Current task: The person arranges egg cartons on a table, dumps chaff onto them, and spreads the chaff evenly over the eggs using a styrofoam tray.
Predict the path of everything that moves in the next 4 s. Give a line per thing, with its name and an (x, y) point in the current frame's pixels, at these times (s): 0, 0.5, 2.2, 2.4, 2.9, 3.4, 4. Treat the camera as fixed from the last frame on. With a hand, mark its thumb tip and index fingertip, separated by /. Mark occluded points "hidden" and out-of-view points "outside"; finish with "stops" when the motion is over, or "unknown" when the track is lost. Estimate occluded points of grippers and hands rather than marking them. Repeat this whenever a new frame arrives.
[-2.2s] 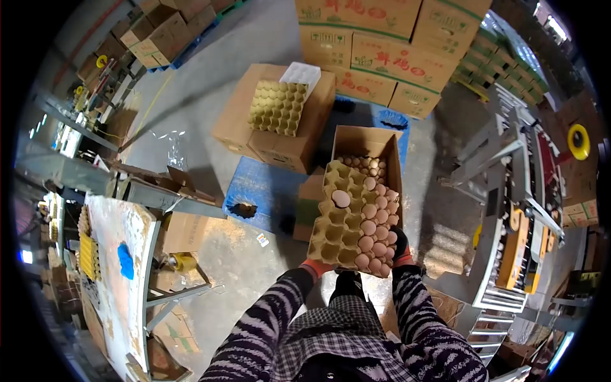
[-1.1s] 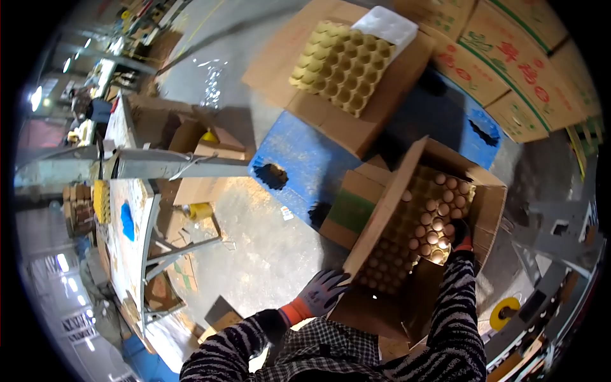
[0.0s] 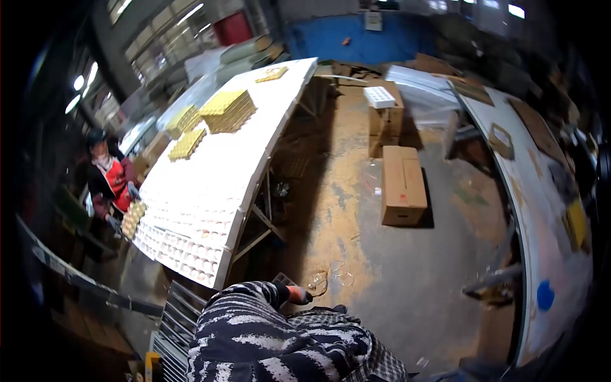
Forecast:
tall stack of empty yellow egg trays: (227, 110) (227, 110) (213, 112) (191, 124) (190, 130) (207, 107) (207, 107)
left hand: (306, 302)/(310, 302) (293, 219)/(296, 214) (218, 138)/(214, 141) (209, 158)/(207, 164) (213, 148)/(208, 154) (270, 103)/(263, 102) (271, 103)/(263, 102)
right hand: (418, 336)/(421, 331) (419, 269)/(420, 268) (242, 108)/(239, 109) (214, 111)/(210, 115) (261, 88)/(260, 87) (282, 71)/(281, 74) (278, 70)/(277, 73)

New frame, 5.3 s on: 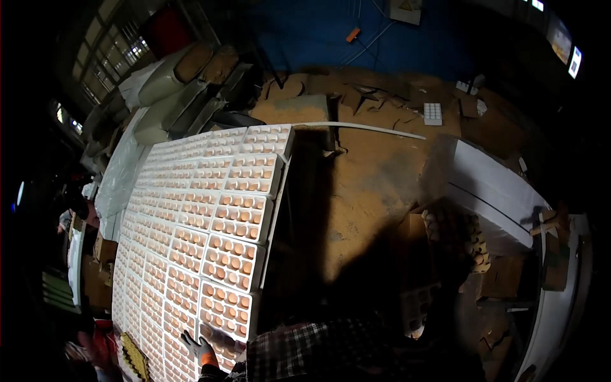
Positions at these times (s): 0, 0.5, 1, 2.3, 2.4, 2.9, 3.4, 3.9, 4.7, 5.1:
pulp tray of mixed white and brown eggs: (455, 239) (449, 242) hidden hidden hidden hidden (439, 247) stops
green woven sack of chaff: hidden hidden hidden (262, 113) (262, 113) (262, 113) (278, 141) (282, 157) (293, 166) (325, 171)
left hand: (199, 340)/(184, 330) (244, 224)/(237, 208) (270, 127)/(264, 116) (275, 128)/(274, 124) (275, 128)/(273, 122) (273, 120)/(270, 118) (334, 151)/(326, 153) (323, 165)/(326, 168) (343, 143)/(333, 150) (373, 126)/(366, 128)
right hand: (448, 262)/(455, 254) (475, 267)/(477, 266) (377, 132)/(373, 131) (287, 142)/(287, 146) (293, 141)/(290, 146) (325, 142)/(324, 143) (319, 157)/(321, 161) (322, 160)/(326, 161) (345, 160)/(343, 161) (378, 142)/(380, 144)

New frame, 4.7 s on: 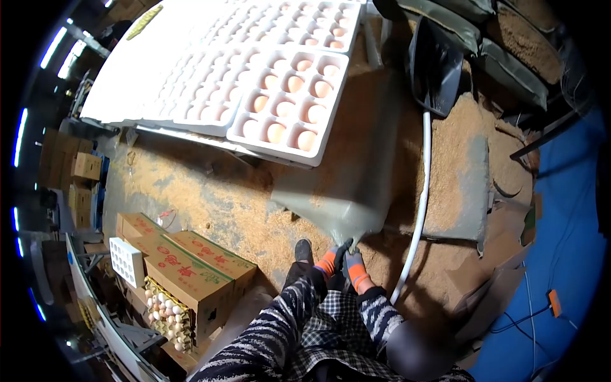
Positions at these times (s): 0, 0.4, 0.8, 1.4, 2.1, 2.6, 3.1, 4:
green woven sack of chaff: (346, 162) (338, 213) (346, 234) stops
black shovel with white handle: (427, 143) (427, 143) (427, 143) (414, 147) (400, 188) stops
left hand: (352, 258)/(351, 237) (367, 317)/(371, 304) (381, 340)/(391, 335) (299, 321)/(294, 312) (272, 305)/(267, 296) unknown
right hand: (341, 250)/(342, 246) (359, 306)/(357, 308) (389, 328)/(391, 328) (405, 244)/(405, 237) (300, 183)/(305, 182) (319, 167)/(322, 164) (346, 163)/(350, 160) (365, 324)/(367, 324)

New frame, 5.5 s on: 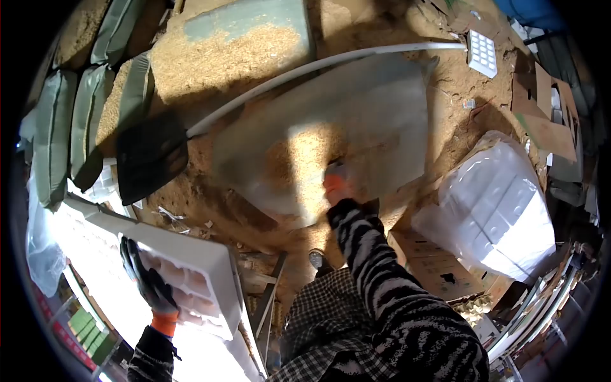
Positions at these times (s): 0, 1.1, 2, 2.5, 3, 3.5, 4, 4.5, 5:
small metal blade: hidden hidden hidden hidden hidden hidden (329, 197) (328, 188) (326, 177)
right hand: (335, 179)/(338, 175) (259, 212)/(263, 205) (260, 236)/(259, 234) (242, 213)/(242, 211) (243, 218)/(242, 214) (237, 217)/(235, 212) (335, 207)/(334, 197) (416, 138)/(416, 138) (329, 179)/(323, 174)

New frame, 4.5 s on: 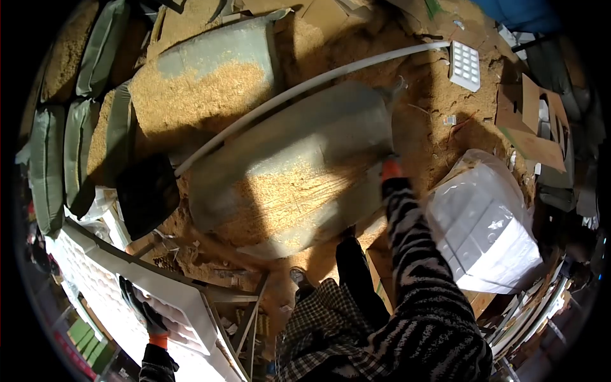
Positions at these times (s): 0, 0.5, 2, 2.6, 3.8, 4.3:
green woven sack of chaff: (291, 172) (291, 172) (291, 172) (273, 188) (277, 176) (270, 170)
left hand: (142, 304)/(126, 280) (143, 295)/(127, 278) (144, 307)/(125, 289) (136, 315)/(112, 298) (217, 181)/(196, 193) (187, 189)/(193, 193)
right hand: (384, 167)/(385, 167) (286, 223)/(281, 218) (211, 222)/(202, 198) (236, 119)/(235, 114) (250, 115)/(248, 112) (234, 158)/(226, 147)

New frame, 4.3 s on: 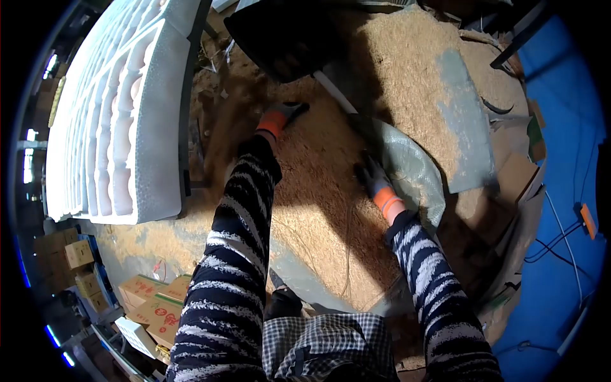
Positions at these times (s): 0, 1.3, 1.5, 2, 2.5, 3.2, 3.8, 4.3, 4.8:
green woven sack of chaff: (339, 205) (318, 215) (319, 217) (307, 237) (307, 237) (307, 237) (329, 228) (324, 237) (281, 271)
clump of chaff: hidden hidden (334, 198) (332, 214) (440, 201) (27, 182) stops
left hand: (307, 103)/(298, 107) (285, 168)/(250, 167) (311, 198)/(279, 197) (294, 224)/(290, 214) (416, 272)/(293, 141) (97, 273)/(88, 256) (365, 342)/(349, 323) (367, 347)/(351, 325) (338, 364)/(295, 340)
right hand: (355, 169)/(363, 152) (361, 153)/(354, 158) (358, 159)/(356, 158) (351, 193)/(360, 169) (520, 193)/(506, 157) (338, 105)/(375, 67) (420, 206)/(415, 203) (419, 233)/(405, 225) (341, 341)/(314, 341)

